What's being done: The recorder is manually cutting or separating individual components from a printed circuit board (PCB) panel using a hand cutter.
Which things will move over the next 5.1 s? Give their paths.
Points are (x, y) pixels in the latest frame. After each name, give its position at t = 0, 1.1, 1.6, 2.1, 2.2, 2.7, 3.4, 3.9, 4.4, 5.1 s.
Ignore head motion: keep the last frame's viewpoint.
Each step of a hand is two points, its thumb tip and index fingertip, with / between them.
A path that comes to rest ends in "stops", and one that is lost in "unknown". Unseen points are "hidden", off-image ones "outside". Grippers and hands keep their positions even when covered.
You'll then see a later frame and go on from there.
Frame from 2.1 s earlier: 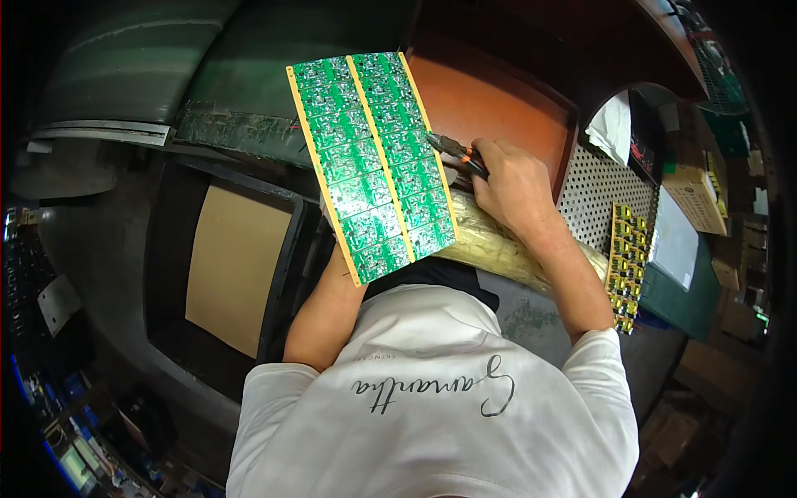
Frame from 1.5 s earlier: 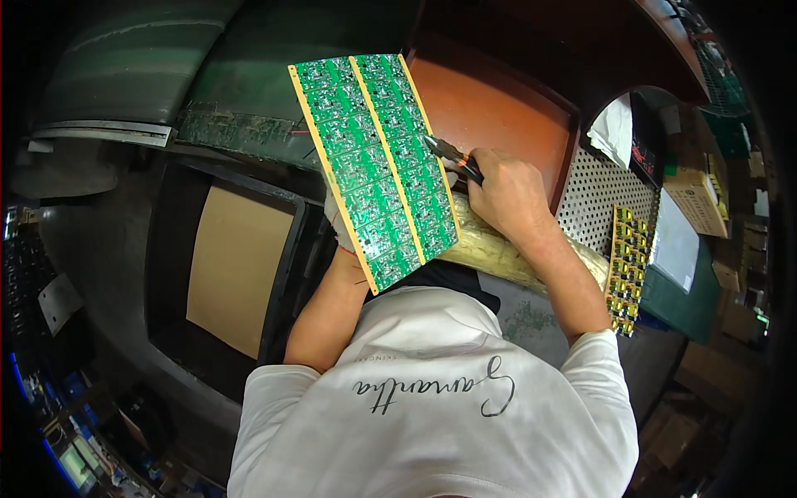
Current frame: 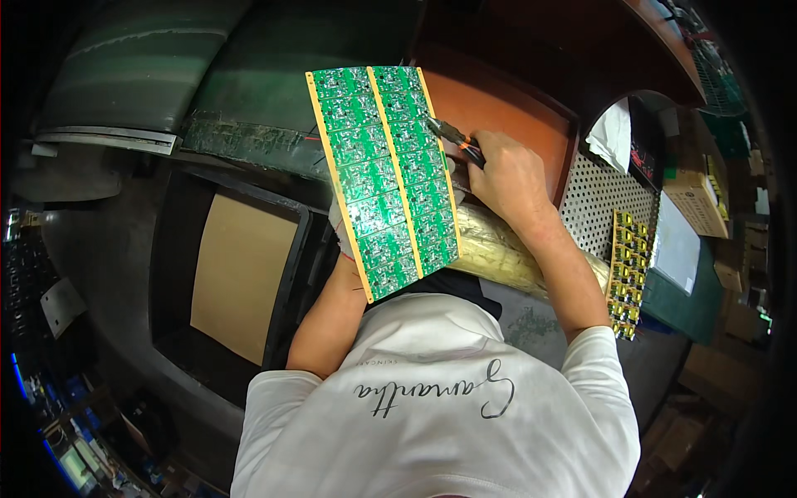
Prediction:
green circuit board panel with yellow components: (385, 178) (390, 177) (394, 178) (395, 179) (395, 178) (397, 180) (396, 176) (394, 175) (385, 167) (371, 154)
hand cutter with black and orange handles: (460, 139) (457, 121) (464, 118) (465, 101) (465, 101) (465, 101) (480, 95) (504, 123) (517, 135) (492, 180)
left hand: (336, 168)/(400, 132) (344, 162)/(408, 128) (350, 161)/(397, 132) (340, 164)/(399, 126) (341, 163)/(397, 133) (345, 167)/(411, 133) (359, 161)/(399, 142) (358, 165)/(394, 140) unknown
right hand: (477, 161)/(478, 146) (478, 141)/(480, 132) (484, 134)/(490, 126) (484, 121)/(488, 113) (484, 121)/(490, 115) (482, 120)/(487, 112) (493, 114)/(495, 102) (510, 137)/(512, 121) (521, 145)/(524, 130) (499, 190)/(499, 170)

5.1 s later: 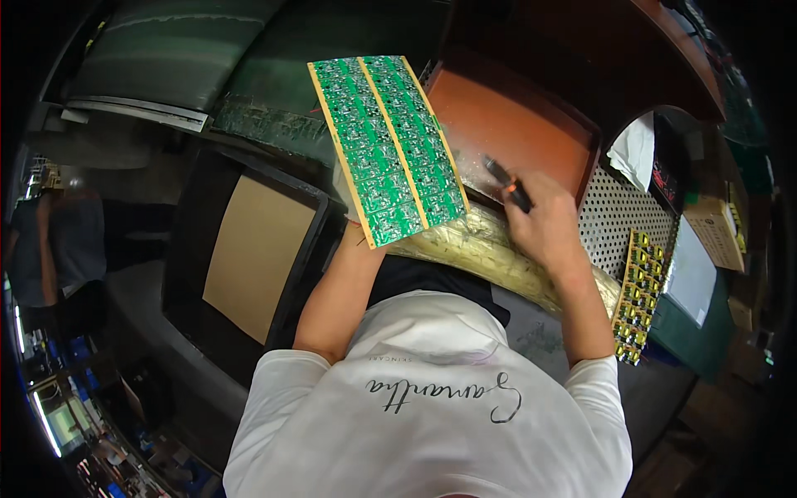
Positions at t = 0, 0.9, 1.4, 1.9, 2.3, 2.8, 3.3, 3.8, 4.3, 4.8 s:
hand cutter with black and orange handles: (508, 184) (464, 222) (466, 217) (462, 216) (454, 197) (454, 197) (451, 196) (454, 195) (449, 180) (447, 179)
left hand: (347, 133)/(400, 102) (332, 137)/(385, 108) (329, 139)/(377, 108) (335, 140)/(377, 107) (330, 141)/(381, 109) (334, 139)/(388, 110) (326, 145)/(381, 110) (339, 140)/(391, 112) (338, 145)/(386, 117) (348, 147)/(385, 121)
right hand: (514, 194)/(516, 175) (481, 241)/(484, 225) (486, 234)/(484, 211) (485, 232)/(480, 209) (476, 212)/(477, 196) (478, 217)/(479, 203) (475, 214)/(475, 198) (477, 212)/(475, 197) (473, 195)/(468, 176) (475, 197)/(470, 177)

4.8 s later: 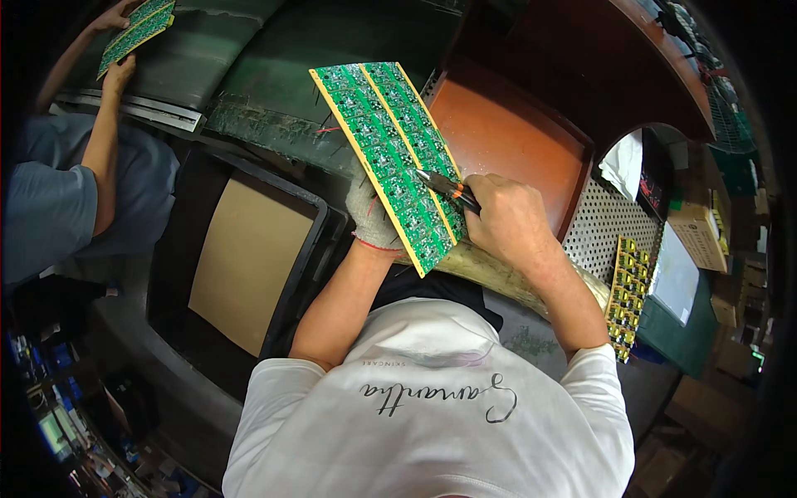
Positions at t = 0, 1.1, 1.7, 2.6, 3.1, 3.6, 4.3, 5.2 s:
left hand: (355, 154)/(393, 129) (352, 156)/(393, 132) (354, 159)/(393, 133) (356, 167)/(401, 142) (356, 166)/(405, 143) stops
right hand: (478, 207)/(473, 187) (474, 204)/(478, 198) (476, 203)/(470, 181) (475, 192)/(469, 171) (468, 192)/(474, 184) (473, 193)/(470, 177) (474, 189)/(474, 173) (474, 191)/(476, 181)

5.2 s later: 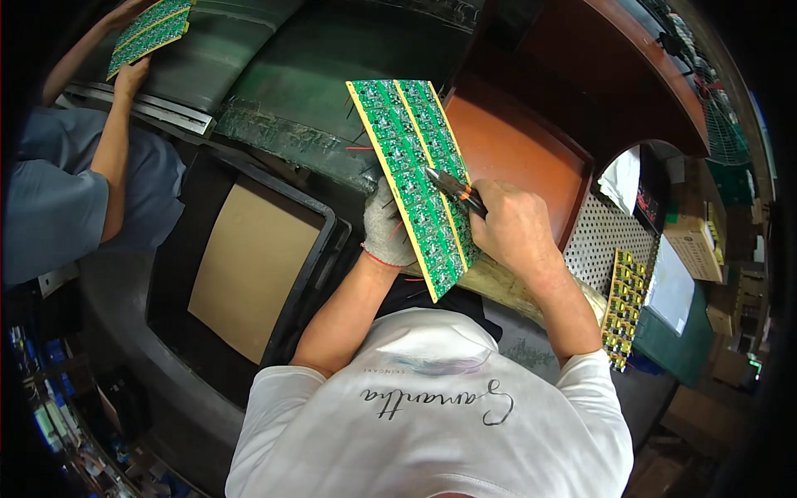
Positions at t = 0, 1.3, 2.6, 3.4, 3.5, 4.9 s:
hand cutter with black and orange handles: (458, 190) (447, 180) (454, 166) (458, 164) (458, 163) (456, 139)
left hand: (369, 177)/(421, 160) (373, 176)/(426, 160) (380, 178)/(426, 166) (387, 178)/(427, 166) stops
right hand: (480, 204)/(483, 196) (468, 197)/(471, 179) (472, 183)/(480, 175) (481, 181)/(477, 163) (481, 180)/(477, 164) (475, 155)/(483, 152)

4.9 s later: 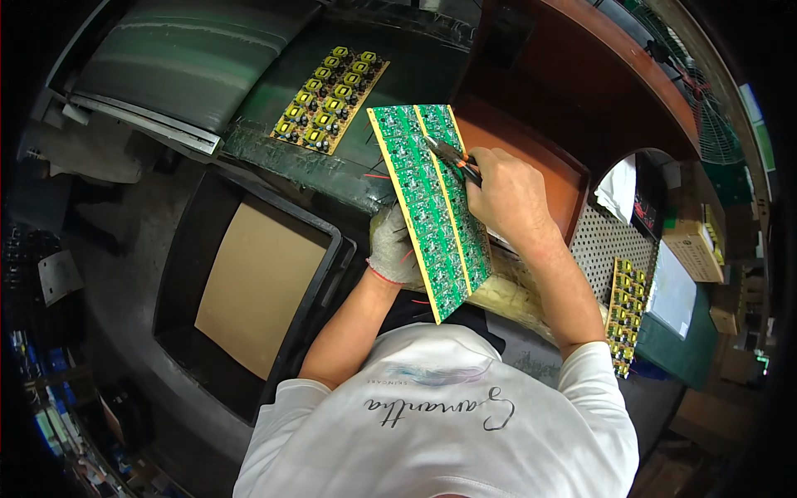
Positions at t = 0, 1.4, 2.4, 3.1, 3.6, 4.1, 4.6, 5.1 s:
green circuit board panel with yellow components: (431, 204) (436, 207) hidden (441, 208) (441, 209) (437, 206) (420, 201) (415, 210)
hand cutter with black and orange handles: (456, 159) (451, 136) (456, 135) (455, 136) (454, 135) (473, 126) (524, 190) (526, 183)
right hand: (475, 174)/(482, 171) (474, 155)/(471, 136) (478, 152)/(478, 144) (473, 156)/(480, 146) (474, 156)/(481, 149) (480, 144)/(486, 140) (521, 194)/(524, 189) (517, 190)/(520, 184)

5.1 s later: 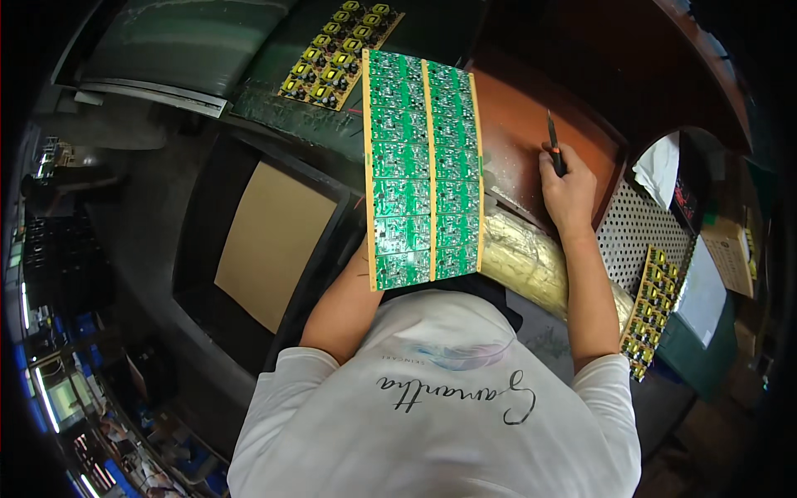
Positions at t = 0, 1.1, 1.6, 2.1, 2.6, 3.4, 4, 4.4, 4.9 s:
green circuit board panel with yellow components: (425, 169) (292, 203) (298, 201) (286, 216) stops
hand cutter with black and orange handles: (555, 147) (569, 152) (570, 153) (636, 247) (566, 283) (570, 279) (600, 239) (558, 133) (565, 134)
green circuit board panel with yellow components: (336, 54) (336, 54) (336, 54) (336, 54) (347, 59) (365, 63) (364, 39) (475, 145) (460, 153)
left hand: (407, 147)/(443, 143) (282, 193)/(270, 203) (286, 199)/(275, 212) (299, 50)/(287, 57) (340, 31)/(314, 42) (363, 47)/(337, 47) (340, 23)/(341, 14) (433, 118)/(446, 85) (427, 98)/(479, 99)
right hand: (545, 154)/(549, 147) (556, 156)/(557, 156) (560, 158)/(562, 154) (616, 240)/(617, 231) (564, 282)/(568, 267) (566, 270)/(573, 261) (575, 237)/(575, 229) (546, 147)/(517, 138) (541, 156)/(518, 141)

